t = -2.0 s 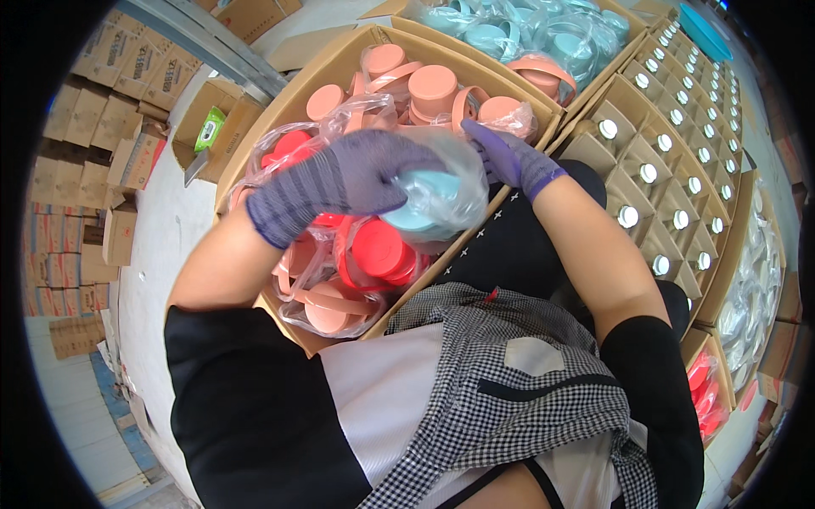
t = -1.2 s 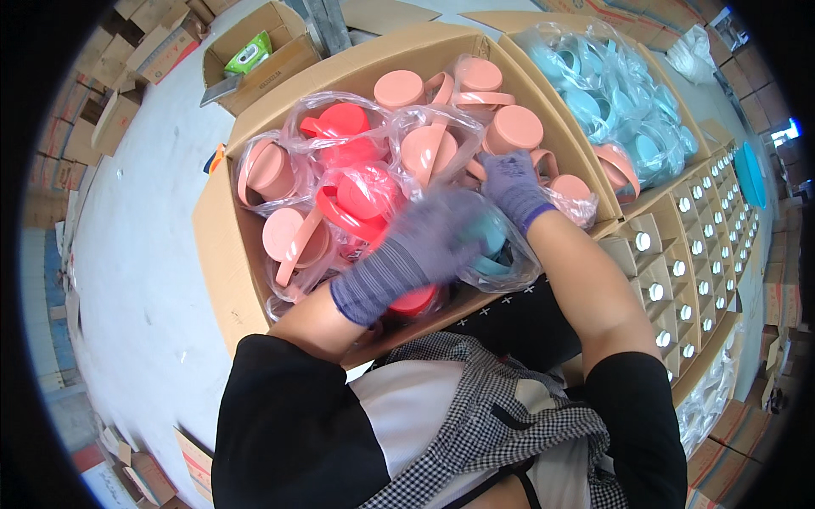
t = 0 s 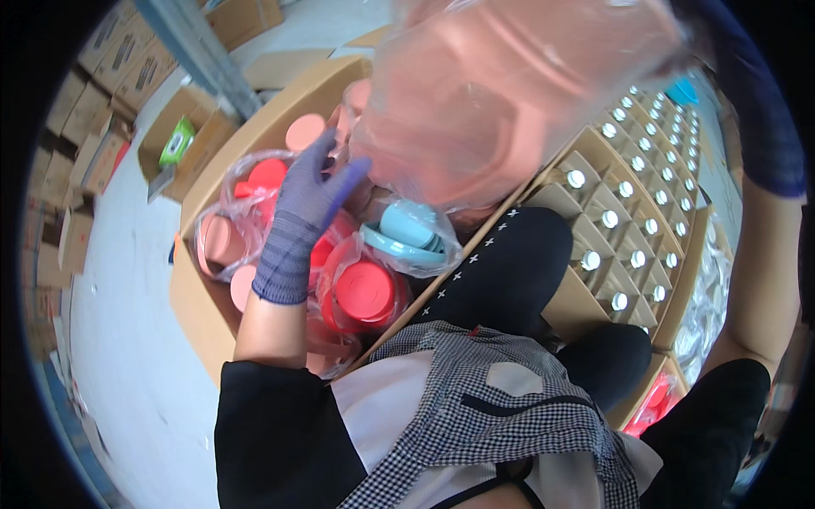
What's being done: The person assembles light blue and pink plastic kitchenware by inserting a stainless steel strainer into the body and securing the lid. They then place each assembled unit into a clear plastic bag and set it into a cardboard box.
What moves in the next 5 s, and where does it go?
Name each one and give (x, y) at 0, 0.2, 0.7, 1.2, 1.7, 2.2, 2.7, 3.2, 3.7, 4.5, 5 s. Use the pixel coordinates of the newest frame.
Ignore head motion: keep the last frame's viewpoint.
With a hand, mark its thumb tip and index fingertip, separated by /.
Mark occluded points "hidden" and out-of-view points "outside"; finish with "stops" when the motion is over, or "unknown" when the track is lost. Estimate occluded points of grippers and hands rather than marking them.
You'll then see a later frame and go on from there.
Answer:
pink thermos body: (490, 102) (616, 185) (713, 290) (673, 352) (608, 397) (600, 401) (601, 402) (625, 285) (630, 325) (654, 313) (654, 313)
clear plastic bag: (497, 89) (628, 154) (592, 142) (561, 154) stops
pink thermos base cap: hidden hidden hidden hidden hidden hidden hidden (664, 157) (676, 280) (698, 290) (702, 226)
left hand: (369, 173)/(363, 148) (442, 133)/(450, 121) (531, 38)/(523, 37) (687, 239)/(690, 239) (630, 376)/(631, 370) (629, 362)/(633, 355) (616, 344)/(623, 325) (649, 144)/(655, 149) (663, 270)/(658, 268) (675, 292)/(688, 286) (693, 198)/(696, 199)
right hand: outside (794, 199)/(788, 163) (766, 388)/(775, 358) (753, 420)/(764, 387) (645, 487)/(687, 444) (665, 478)/(691, 431) (646, 485)/(688, 443) (578, 415)/(572, 400) (678, 326)/(680, 303) (698, 289)/(705, 263) (683, 242)/(710, 219)

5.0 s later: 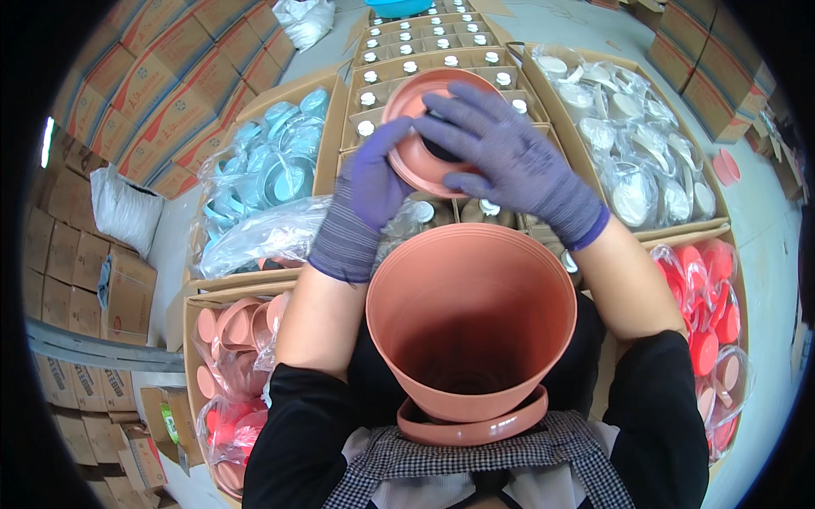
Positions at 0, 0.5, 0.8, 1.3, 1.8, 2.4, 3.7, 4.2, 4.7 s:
pink thermos body: (471, 337) (471, 337) (471, 337) (471, 337) (471, 337) (467, 362) (456, 361) (452, 370) (451, 324)
pink thermos base cap: (443, 132) (533, 167) (527, 211) (537, 201) hidden hidden (447, 131) (451, 248) (444, 227)
silver thermos liner: (416, 226) (416, 226) (428, 166) (400, 86) (483, 152) (469, 257) (459, 286) hidden hidden
left hand: (401, 125)/(420, 111) (454, 203)/(471, 178) (435, 172)/(423, 156) (406, 70)/(378, 35) (441, 297)/(375, 132) (442, 320)/(421, 184) (412, 173)/(416, 132) (394, 340)/(425, 241) (418, 214)/(423, 153)
right hand: (457, 171)/(438, 114) (520, 190)/(515, 157) (522, 230)/(536, 201) (456, 149)/(425, 175) (656, 95)/(558, 54) (538, 286)/(526, 198) (495, 105)/(440, 128) (543, 217)/(497, 184) (511, 223)/(470, 192)

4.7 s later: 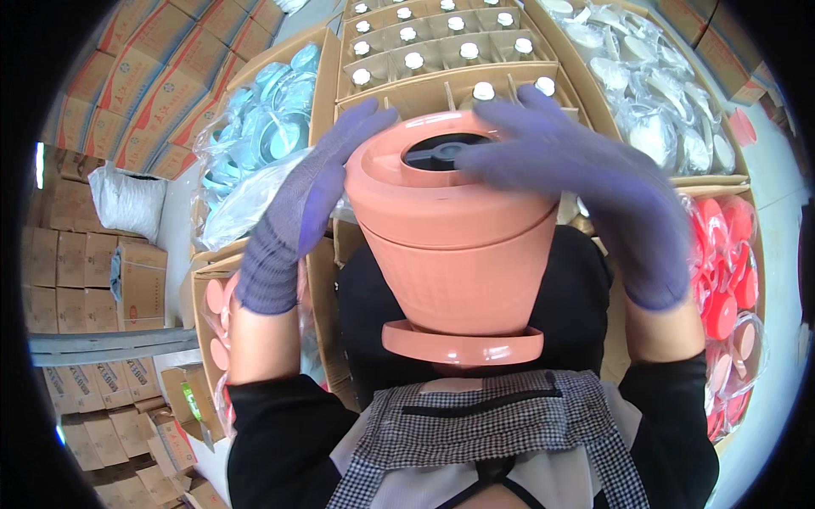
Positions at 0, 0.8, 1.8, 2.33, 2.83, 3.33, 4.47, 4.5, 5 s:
pink thermos body: (458, 274) (456, 259) (438, 304) (453, 307) (534, 346) (511, 341) (457, 310) stops
clear plastic bag: (242, 204) (242, 204) (242, 204) (242, 204) (242, 204) (242, 204) (276, 195) (268, 198) (441, 200)
pink thermos base cap: (446, 165) (441, 152) (422, 207) (432, 217) (627, 329) (558, 332) (400, 245) stops
left hand: (409, 148)/(414, 84) (307, 154)/(367, 150) (377, 174)/(410, 141) (383, 221)/(420, 191) (578, 242)/(600, 236) (589, 280)/(609, 277) (288, 215)/(313, 203) (281, 240)/(308, 228) (399, 389)/(402, 362)
right hand: (521, 153)/(470, 121) (533, 80)/(457, 93) (505, 183)/(467, 146) (548, 185)/(531, 167) (667, 364)/(629, 300) (606, 357)/(578, 292) (436, 102)/(438, 94) (458, 104)/(457, 97) (531, 353)/(505, 336)

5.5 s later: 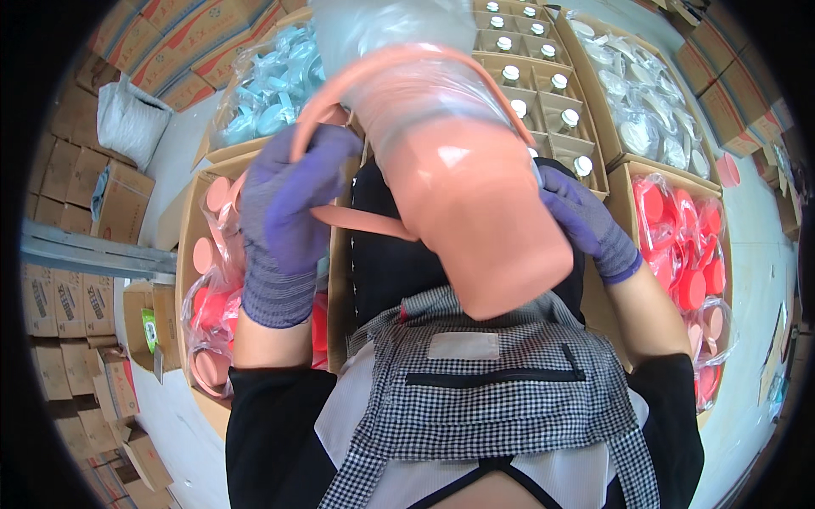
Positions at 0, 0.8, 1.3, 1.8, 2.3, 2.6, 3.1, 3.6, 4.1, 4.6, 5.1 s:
pink thermos body: (446, 165) (381, 148) (356, 180) (311, 172) (319, 157) (252, 148) (209, 110) (258, 104) (290, 133) (278, 119) (278, 119)
clear plastic bag: (407, 70) (340, 177) (275, 197) (315, 172) (334, 141) (277, 146) (221, 108) (261, 110) (298, 134) (283, 116) hidden
light blue thermos body: hidden hidden (195, 140) (292, 124) (267, 71) (271, 35) outside outside (479, 67) (489, 52) (588, 93)
clear plastic bag: hidden hidden (196, 142) (293, 129) (271, 76) (269, 43) outside (405, 0) (454, 63) (455, 46) (361, 71)
left hand: (322, 161)/(339, 144) (387, 199)/(330, 126) (328, 164)/(327, 135) (275, 238)/(266, 206) (249, 205)/(249, 200) (151, 213)/(150, 200) (134, 150)/(130, 152) (234, 73)/(222, 75) (283, 114)/(276, 115) (348, 76)/(345, 63) (405, 23)/(400, 26)
right hand: (538, 197)/(525, 201) (523, 19)/(500, 25) (219, 18)/(227, 10) (309, 113)/(297, 111) (258, 14)/(253, 5) outside outside outside (623, 42)/(619, 33) (677, 62)/(659, 60) (738, 145)/(732, 132)

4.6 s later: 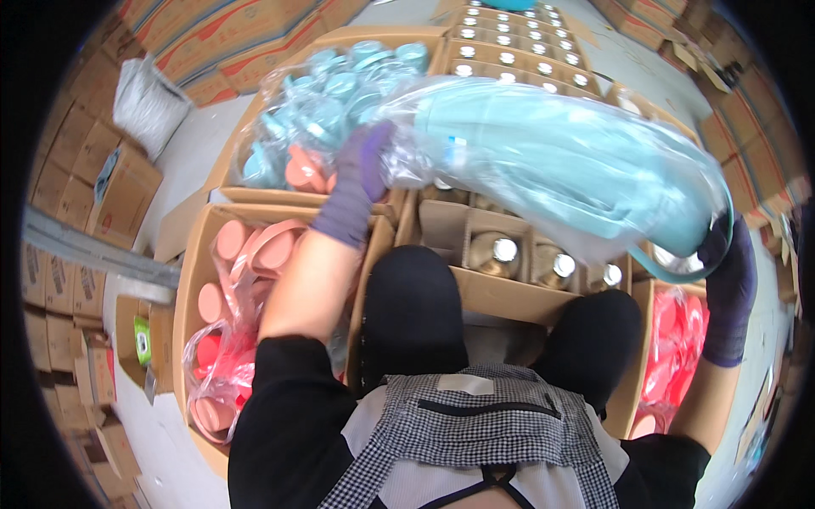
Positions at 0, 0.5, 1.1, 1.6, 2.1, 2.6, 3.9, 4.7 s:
light blue thermos body: (560, 165) (655, 263) (596, 386) (580, 380) (506, 277) (538, 332) (558, 316) (558, 316)
clear plastic bag: (535, 165) (415, 154) (432, 174) stops
light blue thermos base cap: hidden hidden hidden (501, 270) (500, 121) (571, 274) (580, 160) (615, 210)
left hand: (394, 143)/(390, 124) (476, 106)/(465, 103) (514, 271)/(525, 285) (479, 259)/(490, 259) (446, 109)/(474, 118) (550, 237)/(538, 258) (579, 143)/(571, 124) (508, 209)/(515, 188)
right hand: (736, 226)/(720, 215) (757, 345)/(758, 325) (635, 507)/(713, 449) (623, 494)/(688, 420) (527, 408)/(549, 365) (593, 299)/(585, 269) (597, 165)/(594, 145) (611, 211)/(613, 207)

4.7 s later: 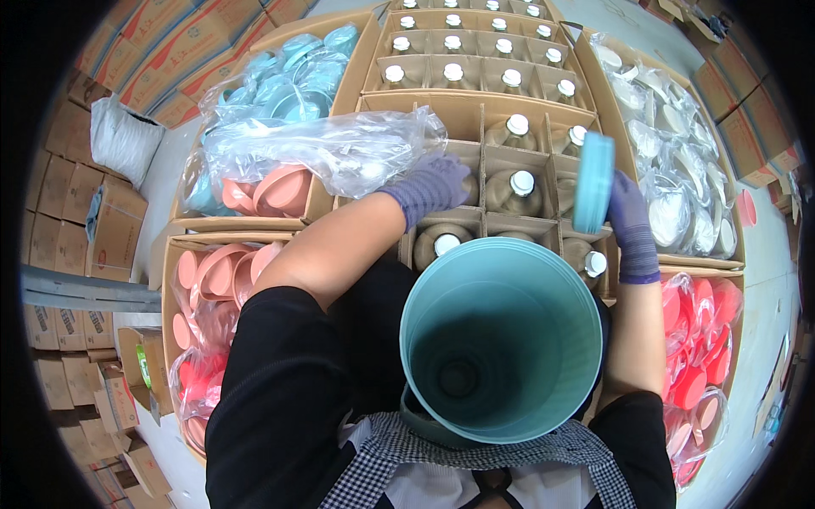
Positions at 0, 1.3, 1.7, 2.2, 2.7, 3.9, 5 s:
light blue thermos body: (499, 344) (490, 416) (472, 415) (474, 409) (462, 394) (457, 393) (474, 363)
light blue thermos base cap: (593, 182) hidden (602, 264) (602, 264) hidden (435, 123) (513, 253)
silver thermos liner: (456, 185) (637, 297) (493, 366) (490, 376) (490, 304) (477, 312) hidden
left hand: (461, 194)/(469, 167) (476, 430)/(397, 232) (463, 422)/(435, 232) (437, 397)/(514, 259) (378, 337)/(398, 249) (184, 113)/(337, 60) (514, 370)/(512, 260)
right hand: (588, 183)/(592, 177) (689, 273)/(646, 210) (522, 427)/(564, 276) (560, 450)/(565, 361) (574, 329)/(522, 249) (621, 174)/(562, 164) (556, 252)/(538, 200)

